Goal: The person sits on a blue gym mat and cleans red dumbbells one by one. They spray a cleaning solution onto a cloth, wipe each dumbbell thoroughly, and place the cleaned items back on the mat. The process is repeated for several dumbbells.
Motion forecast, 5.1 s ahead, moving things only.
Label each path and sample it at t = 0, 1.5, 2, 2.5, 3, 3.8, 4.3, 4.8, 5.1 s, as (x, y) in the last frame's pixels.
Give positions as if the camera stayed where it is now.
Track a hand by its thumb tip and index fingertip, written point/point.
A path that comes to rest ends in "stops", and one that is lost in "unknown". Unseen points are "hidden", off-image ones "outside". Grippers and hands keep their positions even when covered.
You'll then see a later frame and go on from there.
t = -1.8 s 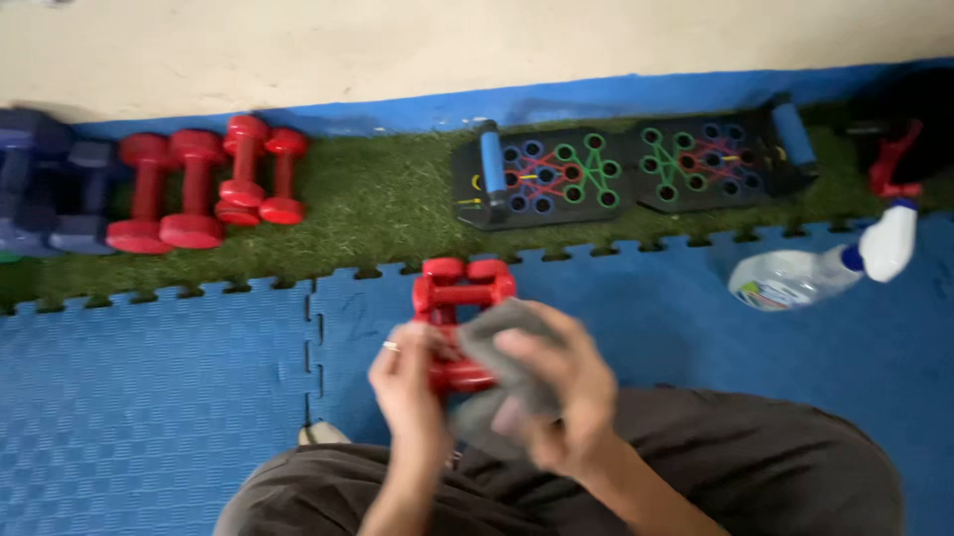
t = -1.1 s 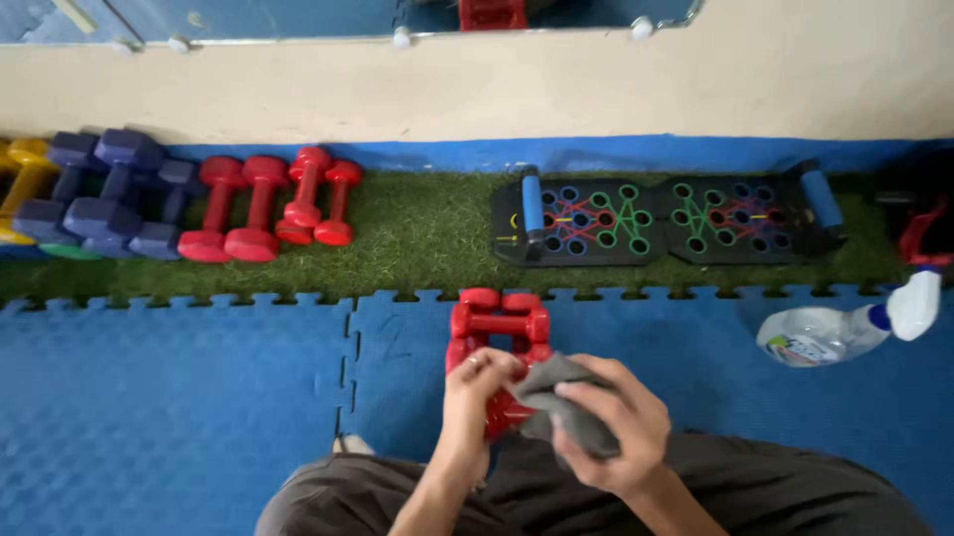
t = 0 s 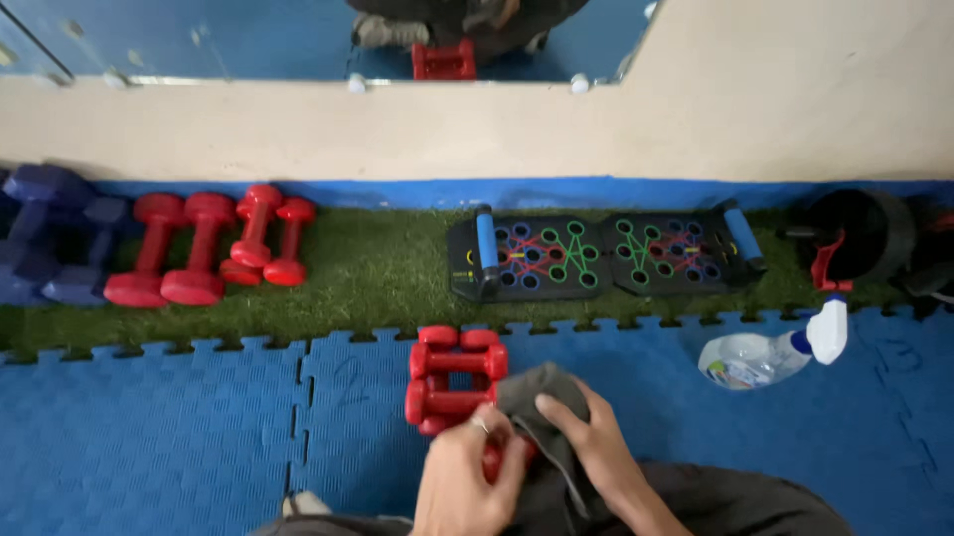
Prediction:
gray cleaning cloth: (546, 424) (545, 422) (559, 419) (494, 435) (523, 463) (546, 419) (545, 394) (614, 382) (658, 405)
small red dumbbell: (507, 451) (502, 443) (514, 447) (463, 431) (507, 468) (492, 402) (526, 452) (559, 446) (496, 399)
left hand: (520, 441)/(510, 452) (504, 434)/(508, 434) (524, 436)/(508, 440) (477, 440)/(488, 423) (481, 412)/(479, 382) (528, 429)/(510, 404) (559, 481)/(534, 471) (557, 485)/(555, 459) (496, 418)/(495, 403)
right hand: (539, 395)/(532, 379) (539, 394)/(527, 383) (561, 390)/(556, 380) (489, 513)/(480, 397) (492, 478)/(481, 444) (559, 387)/(520, 376) (539, 396)/(529, 366) (608, 340)/(612, 339) (536, 371)/(526, 349)

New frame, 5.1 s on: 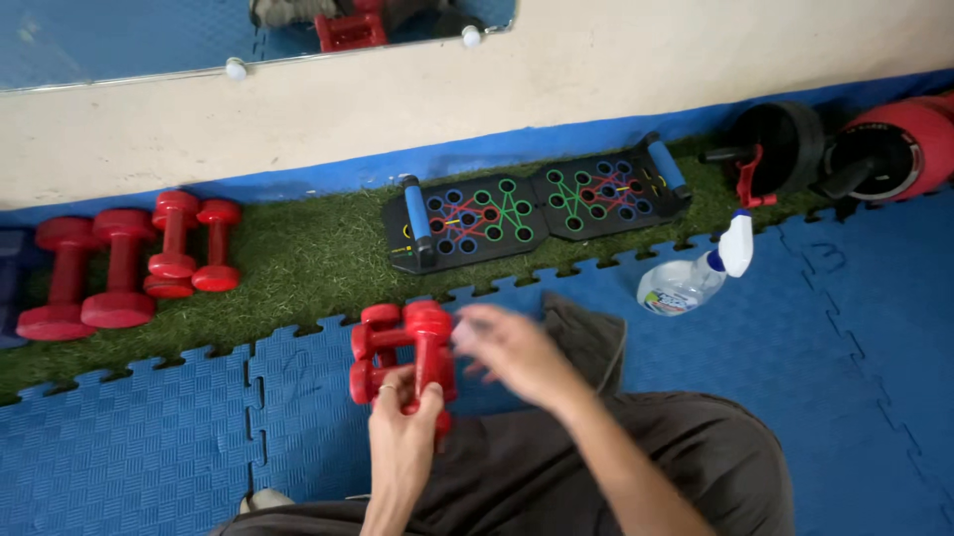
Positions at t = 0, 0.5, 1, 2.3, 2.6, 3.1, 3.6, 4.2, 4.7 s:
gray cleaning cloth: (584, 342) (584, 342) (584, 342) (564, 349) (565, 355) (556, 272) (573, 337) stops
small red dumbbell: (431, 369) (396, 351) stops
small red dumbbell: (174, 235) (174, 235) (174, 235) (174, 235) (178, 231) (183, 278) (454, 392) (504, 394) (505, 371)
left hand: (431, 388)/(430, 373) (425, 371)/(398, 341) (392, 404)/(375, 355) (246, 284)/(201, 259) (215, 267)/(166, 269) (203, 273)/(198, 284) (493, 404)/(430, 424) (545, 418)/(495, 394) (532, 391)/(524, 368)
right hand: (460, 335)/(454, 316) (422, 369)/(407, 335) (402, 404)/(378, 360) (559, 376)/(564, 305) (548, 343)/(541, 305) (608, 240)/(633, 254) (761, 249)/(768, 236) (700, 300)/(746, 280) (620, 347)/(610, 348)

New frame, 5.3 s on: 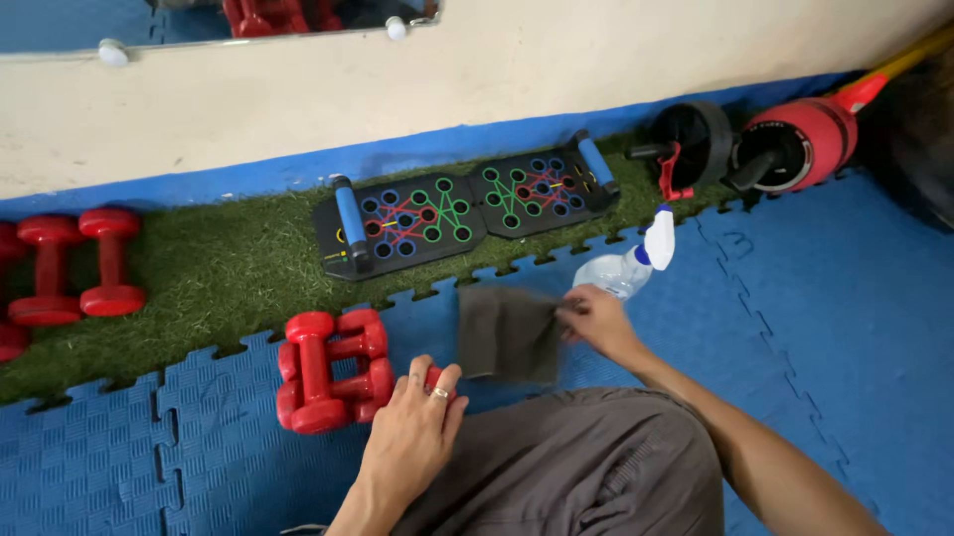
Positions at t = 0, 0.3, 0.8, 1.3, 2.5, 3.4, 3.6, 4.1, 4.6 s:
clear spray bottle: (623, 266) (623, 266) (624, 314) (592, 342) (602, 336) (652, 309) (643, 292) (652, 288) (652, 288)
small red dumbbell: (434, 386) (435, 384) (432, 386) (426, 392) (432, 392) (431, 391) (433, 394) (432, 423) (416, 430)
left hand: (464, 402)/(457, 378) (466, 402)/(458, 381) (462, 401)/(457, 381) (461, 405)/(456, 385) (462, 402)/(457, 382) (460, 404)/(456, 380) (460, 412)/(454, 379) (437, 424)/(446, 395) (431, 427)/(431, 403)
right hand: (558, 312)/(563, 309) (634, 305)/(654, 293) (578, 293)/(573, 280) (563, 363)/(586, 362) (577, 342)/(593, 359) (656, 260)/(660, 265) (635, 270)/(659, 247) (573, 334)/(560, 331) (526, 333)/(516, 321)

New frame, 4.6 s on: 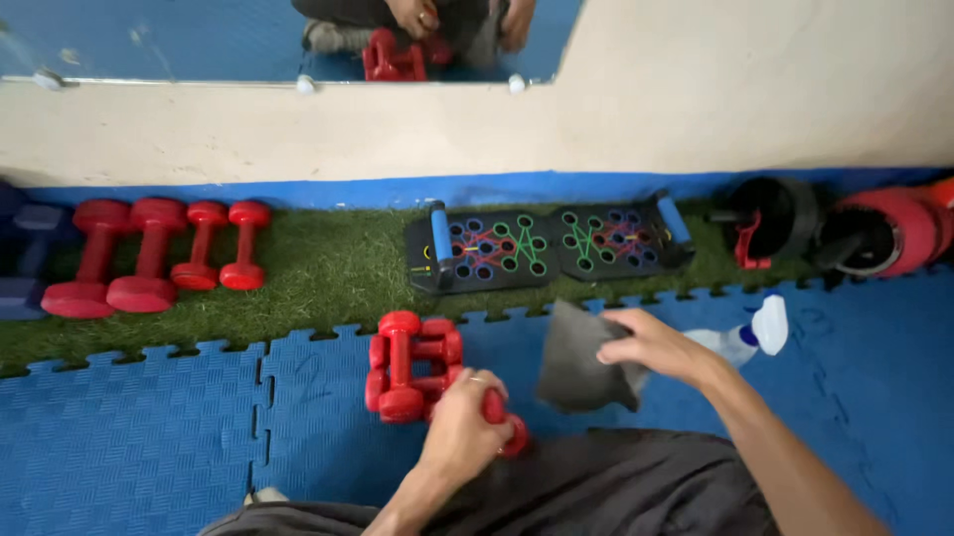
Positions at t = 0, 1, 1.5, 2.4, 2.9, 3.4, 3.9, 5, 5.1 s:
gray cleaning cloth: (586, 362) (459, 367) (492, 355) (461, 369) (435, 431) (473, 382) (521, 353) (501, 337) (511, 331)
small red dumbbell: (495, 420) (410, 383) (401, 358) (412, 374) (409, 390) (437, 349) (432, 373) (451, 388) (468, 373)
left hand: (501, 425)/(504, 403) (435, 382)/(424, 370) (378, 353)/(359, 345) (430, 371)/(412, 365) (431, 392)/(417, 377) (434, 346)/(451, 342) (426, 335)/(448, 337) (476, 391)/(468, 346) (484, 381)/(482, 352)
right hand: (598, 355)/(587, 345) (472, 359)/(463, 362) (495, 394)/(492, 327) (448, 389)/(455, 358) (406, 451)/(415, 398) (462, 367)/(448, 342) (590, 321)/(597, 360) (474, 341)/(480, 320) (484, 324)/(493, 315)

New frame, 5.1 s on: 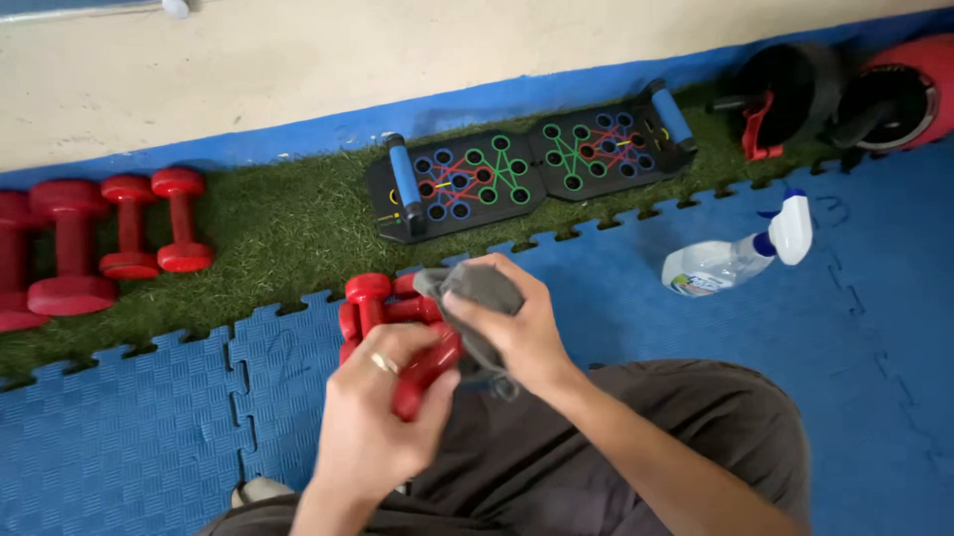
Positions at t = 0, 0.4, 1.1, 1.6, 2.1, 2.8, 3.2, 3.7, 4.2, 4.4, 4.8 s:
gray cleaning cloth: (480, 305) (465, 329) (513, 267) (556, 331) (556, 331) (556, 331) (537, 340) (485, 245) (511, 295) (476, 488) outside
small red dumbbell: (432, 363) (420, 371) (371, 348) (423, 321) (428, 320) (416, 311) stops
small red dumbbell: (180, 220) (180, 220) (180, 220) (180, 220) (180, 220) (180, 220) (180, 220) (176, 223) (187, 356) (374, 460) outside
left hand: (451, 374)/(443, 340) (382, 346)/(393, 359) (313, 333)/(315, 350) (421, 345)/(400, 339) (452, 381)/(427, 355) (421, 381)/(390, 347) (240, 278)/(206, 262) (220, 248)/(170, 239) (166, 333)/(152, 319) (364, 413)/(342, 399) (473, 460)/(444, 448)
right hand: (447, 299)/(458, 285) (436, 355)/(452, 321) (494, 254)/(501, 239) (440, 289)/(438, 260) (408, 276)/(408, 258) (472, 253)/(474, 235) (533, 317)/(537, 308) (547, 214)/(532, 206) (488, 359)/(490, 283) (416, 458)/(428, 391) (523, 486)/(437, 423)

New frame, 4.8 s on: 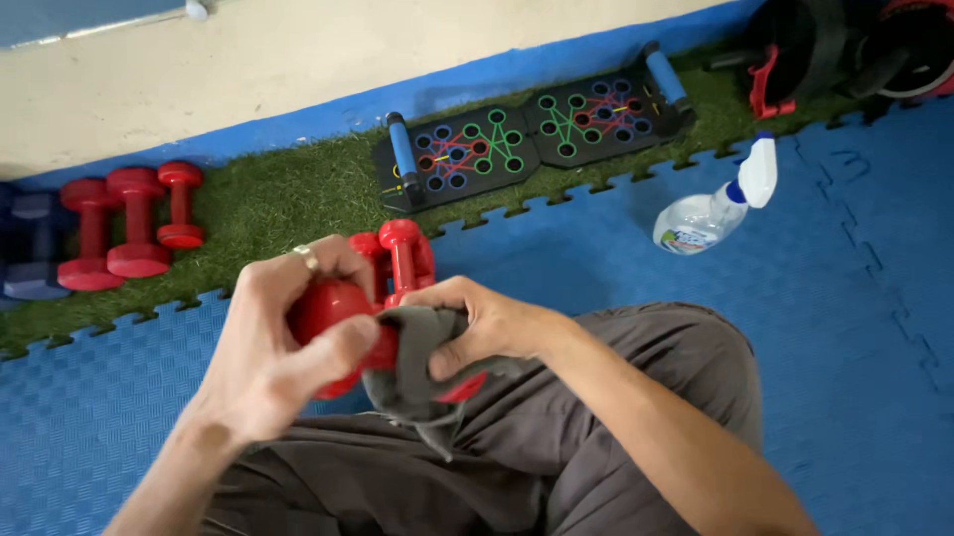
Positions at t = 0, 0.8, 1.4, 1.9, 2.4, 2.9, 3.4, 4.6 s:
gray cleaning cloth: (420, 365) (418, 262) (466, 229) (546, 222) (607, 279) (476, 411) (443, 365) (432, 325)
small red dumbbell: (385, 350) (390, 309) (401, 314) (431, 289) (555, 340) (448, 400) (429, 336) (390, 400)
left hand: (370, 327)/(356, 324) (377, 314)/(368, 303) (388, 347)/(349, 342) (402, 281)/(358, 272) (489, 353)/(483, 336) (408, 410)/(398, 349) (418, 349)/(410, 306) (352, 370)/(389, 344)
right hand: (437, 371)/(382, 330) (423, 265)/(418, 262) (453, 261)/(424, 208) (483, 238)/(472, 208) (488, 274)/(483, 287) (426, 467)/(379, 349) (379, 402)/(379, 316) (433, 280)/(426, 300)

